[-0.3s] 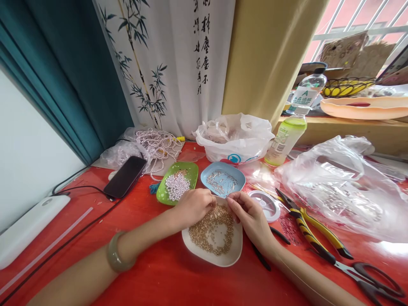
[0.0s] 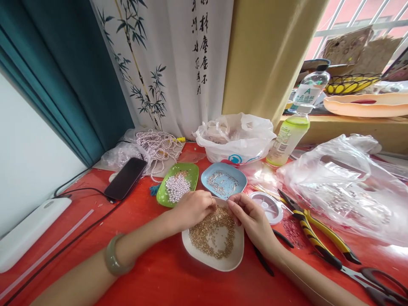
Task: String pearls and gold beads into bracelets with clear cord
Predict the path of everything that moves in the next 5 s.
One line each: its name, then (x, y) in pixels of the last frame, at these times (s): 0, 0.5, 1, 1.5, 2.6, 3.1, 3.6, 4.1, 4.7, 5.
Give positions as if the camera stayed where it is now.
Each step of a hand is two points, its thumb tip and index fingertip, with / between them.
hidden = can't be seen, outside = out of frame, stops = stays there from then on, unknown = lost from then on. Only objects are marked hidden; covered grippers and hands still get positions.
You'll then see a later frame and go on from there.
left hand: (212, 209)/(213, 212) (215, 209)/(214, 211) (223, 199)/(220, 198) (220, 196)/(219, 196) (221, 195)/(220, 197) (222, 197)/(221, 199) (208, 174)/(210, 174) (211, 178)/(214, 181) (210, 178)/(209, 183) (213, 180)/(212, 183)
right hand: (229, 200)/(231, 209) (228, 201)/(229, 210) (226, 206)/(229, 216) (227, 209)/(229, 219) (226, 208)/(228, 218) (226, 206)/(226, 217) (230, 207)/(229, 216) (233, 205)/(231, 214) stops

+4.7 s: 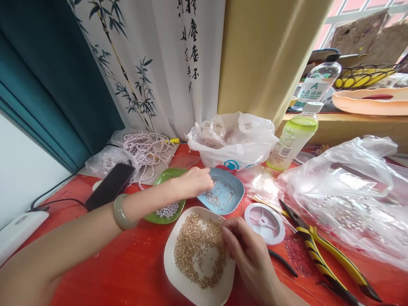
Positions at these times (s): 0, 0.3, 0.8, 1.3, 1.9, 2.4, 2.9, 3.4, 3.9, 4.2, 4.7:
clear beading cord: (219, 224) (219, 224) (219, 224) (219, 224) (220, 225) (217, 231) stops
small metal clasp: hidden hidden hidden hidden (210, 187) (213, 222) (213, 223) (214, 223) (214, 223) (216, 223) hidden
left hand: (203, 186)/(201, 191) (206, 188)/(204, 192) (204, 186)/(204, 186) (206, 187)/(207, 189) (209, 187)/(207, 187) (214, 222)/(211, 219) (213, 223)/(213, 223) (214, 223)/(212, 220) (214, 224)/(212, 222) (213, 221)/(214, 216) (170, 176)/(173, 176)
right hand: (225, 228)/(222, 238) (225, 228)/(222, 238) (224, 229)/(223, 238) (224, 229)/(223, 239) (223, 229)/(223, 240) (219, 235)/(221, 250) (219, 237)/(222, 251) (220, 237)/(222, 250) (219, 235)/(220, 248) (219, 233)/(218, 243) (218, 234)/(218, 244)

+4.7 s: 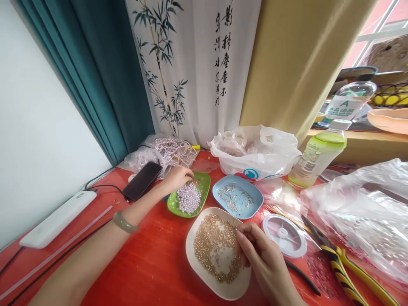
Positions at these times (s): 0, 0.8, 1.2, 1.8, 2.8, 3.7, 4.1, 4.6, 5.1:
clear beading cord: (234, 228) (234, 228) (235, 228) (234, 230) (232, 228) (241, 229) (239, 229) (241, 223) (242, 225)
left hand: (192, 178)/(194, 178) (201, 170)/(200, 172) (230, 200)/(223, 203) (231, 203)/(225, 206) (231, 206)/(227, 209) (250, 237)/(239, 231) (253, 242)/(247, 243) (241, 224)/(241, 232) (243, 228)/(243, 234)
right hand: (238, 231)/(237, 242) (237, 231)/(236, 241) (238, 232)/(241, 246) (237, 236)/(241, 249) (236, 234)/(237, 245) (243, 230)/(238, 237) (241, 233)/(236, 234) (246, 226)/(240, 228) (246, 225)/(236, 225)

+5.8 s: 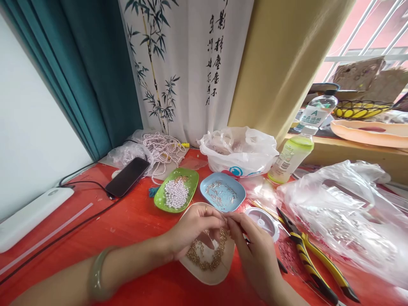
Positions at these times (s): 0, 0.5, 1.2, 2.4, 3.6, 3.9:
left hand: (226, 222)/(226, 228) (221, 221)/(219, 225) (222, 220)/(221, 224) (221, 220)/(223, 220) (215, 219)/(219, 223) (212, 227)/(220, 229)
right hand: (230, 221)/(222, 220) (230, 227)/(217, 217) (230, 229)/(224, 228) (231, 229)/(227, 234) (231, 226)/(226, 227) (233, 227)/(229, 234)

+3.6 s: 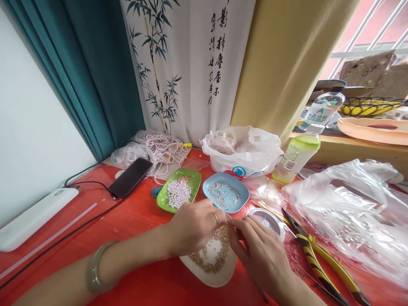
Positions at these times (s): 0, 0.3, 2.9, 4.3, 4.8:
small dark-handled pliers: (263, 293) (263, 293) (263, 293) hidden (243, 253)
clear beading cord: (228, 220) (230, 222) (254, 249) (227, 235) (220, 214)
left hand: (218, 220)/(223, 224) (215, 228)/(223, 230) (221, 224)/(216, 226) (226, 232)/(225, 232) (219, 212)/(219, 212)
right hand: (234, 227)/(229, 229) (237, 228)/(233, 235) (307, 287)/(294, 290) unknown

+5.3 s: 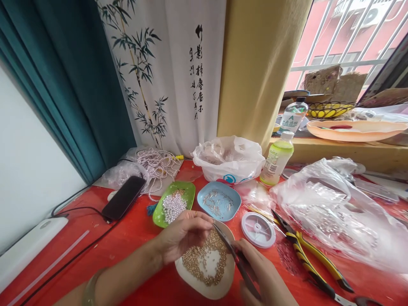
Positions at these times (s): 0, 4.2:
small dark-handled pliers: (236, 257) (259, 299)
clear beading cord: (214, 224) (222, 236)
left hand: (213, 225)/(213, 224) (220, 236)/(215, 234)
right hand: (243, 279)/(223, 245) (346, 203)/(322, 205)

